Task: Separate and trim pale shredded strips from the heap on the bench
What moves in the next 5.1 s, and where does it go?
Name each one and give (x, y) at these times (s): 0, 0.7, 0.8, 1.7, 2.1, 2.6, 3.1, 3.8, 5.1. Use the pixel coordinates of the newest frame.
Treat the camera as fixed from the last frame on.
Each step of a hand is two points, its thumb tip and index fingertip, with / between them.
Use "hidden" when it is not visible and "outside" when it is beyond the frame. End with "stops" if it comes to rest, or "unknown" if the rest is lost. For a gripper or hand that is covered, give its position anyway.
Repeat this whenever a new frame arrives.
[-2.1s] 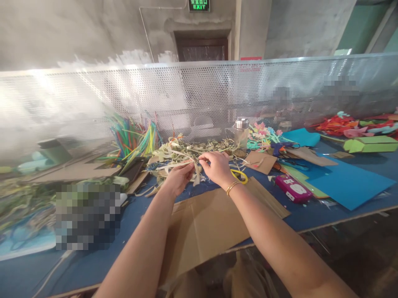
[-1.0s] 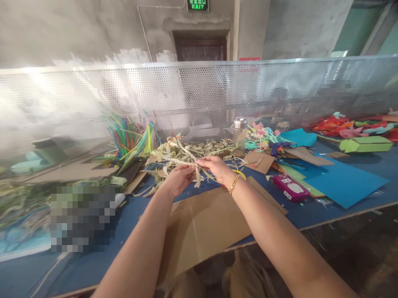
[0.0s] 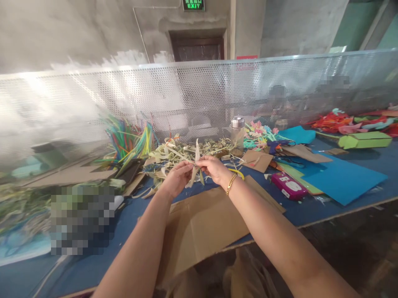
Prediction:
pale leaf strip: (196, 164) (195, 165) (196, 165) (197, 166) (203, 174) (195, 166) (187, 157) (187, 161) (190, 160)
left hand: (194, 167)/(193, 166) (196, 167)/(192, 168) (196, 169)/(192, 169) (199, 171)/(197, 172) (202, 179)/(202, 179) (196, 169)/(195, 166) (191, 171)/(192, 166) (191, 163)/(188, 159) (189, 160)/(190, 163)
right hand: (194, 163)/(199, 163) (194, 165)/(197, 165) (194, 165)/(196, 165) (196, 161)/(198, 163) (207, 151)/(210, 157) (207, 150)/(208, 151) (183, 170)/(185, 171) (191, 164)/(197, 167) (198, 156)/(196, 161)

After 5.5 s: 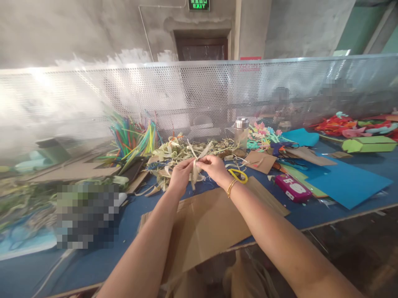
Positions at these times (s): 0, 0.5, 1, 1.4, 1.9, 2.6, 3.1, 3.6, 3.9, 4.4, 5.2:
left hand: (197, 161)/(199, 160) (201, 164)/(200, 160) (200, 165)/(198, 161) (200, 164)/(199, 164) (199, 163)/(198, 165) (203, 167)/(202, 163) (187, 155)/(194, 166) (200, 163)/(198, 164) (197, 161)/(196, 167) (200, 163)/(200, 162) (201, 164)/(199, 162)

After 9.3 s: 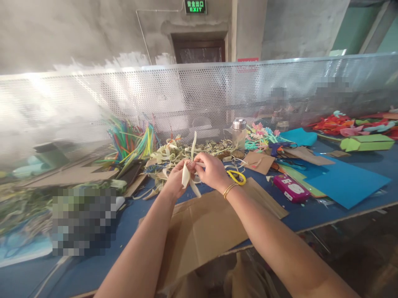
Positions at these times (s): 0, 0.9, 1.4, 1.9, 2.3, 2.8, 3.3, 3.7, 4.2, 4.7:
left hand: (195, 166)/(192, 165) (193, 164)/(191, 164) (194, 165)/(194, 164) (193, 163)/(190, 163) (191, 165)/(189, 165) (192, 165)/(189, 165) (198, 167)/(199, 168) (199, 168)/(200, 171) (191, 162)/(191, 161) (192, 163)/(190, 163)
right hand: (196, 165)/(195, 165) (197, 163)/(199, 167) (199, 160)/(198, 162) (191, 168)/(196, 174) (191, 171)/(195, 176) (189, 172)/(194, 177) (201, 155)/(202, 160) (198, 158)/(199, 162) (191, 165)/(196, 170) (191, 167)/(194, 172)

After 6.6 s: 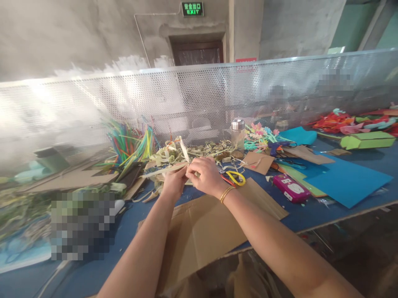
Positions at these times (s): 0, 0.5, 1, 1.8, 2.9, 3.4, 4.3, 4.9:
pale leaf strip: (187, 163) (194, 164) (196, 161) (191, 163) (184, 161) (187, 162) stops
left hand: (192, 167)/(190, 166) (195, 167)/(196, 168) (184, 162)/(191, 161) (196, 165)/(195, 166) (187, 162)/(186, 169) (194, 164)/(193, 167) (190, 163)/(190, 166) (193, 165)/(190, 164)
right hand: (187, 173)/(191, 177) (197, 157)/(198, 162) (200, 154)/(202, 160) (196, 157)/(198, 162) (206, 151)/(201, 155) (200, 156)/(202, 150) (197, 166)/(195, 162) (197, 165)/(195, 168)

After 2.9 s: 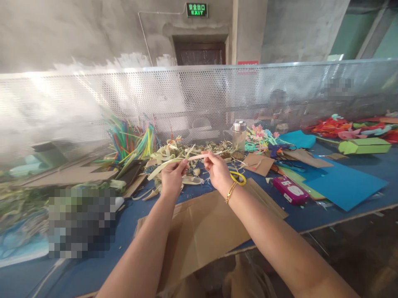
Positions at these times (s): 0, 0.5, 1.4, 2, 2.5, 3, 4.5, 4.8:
pale leaf strip: (186, 160) (189, 162) (190, 163) (190, 163) (189, 166) (189, 164) (191, 162) (194, 164)
left hand: (189, 161)/(188, 168) (196, 164)/(194, 167) (192, 162)/(192, 166) (195, 164)/(192, 163) (195, 165)/(193, 172) (193, 164)/(191, 166) (194, 164)/(193, 168) (196, 165)/(196, 166)
right hand: (209, 151)/(203, 155) (203, 156)/(205, 149) (199, 166)/(197, 161) (198, 165)/(197, 168) (195, 168)/(197, 173) (197, 165)/(195, 166) (195, 167)/(193, 170) (197, 163)/(197, 164)

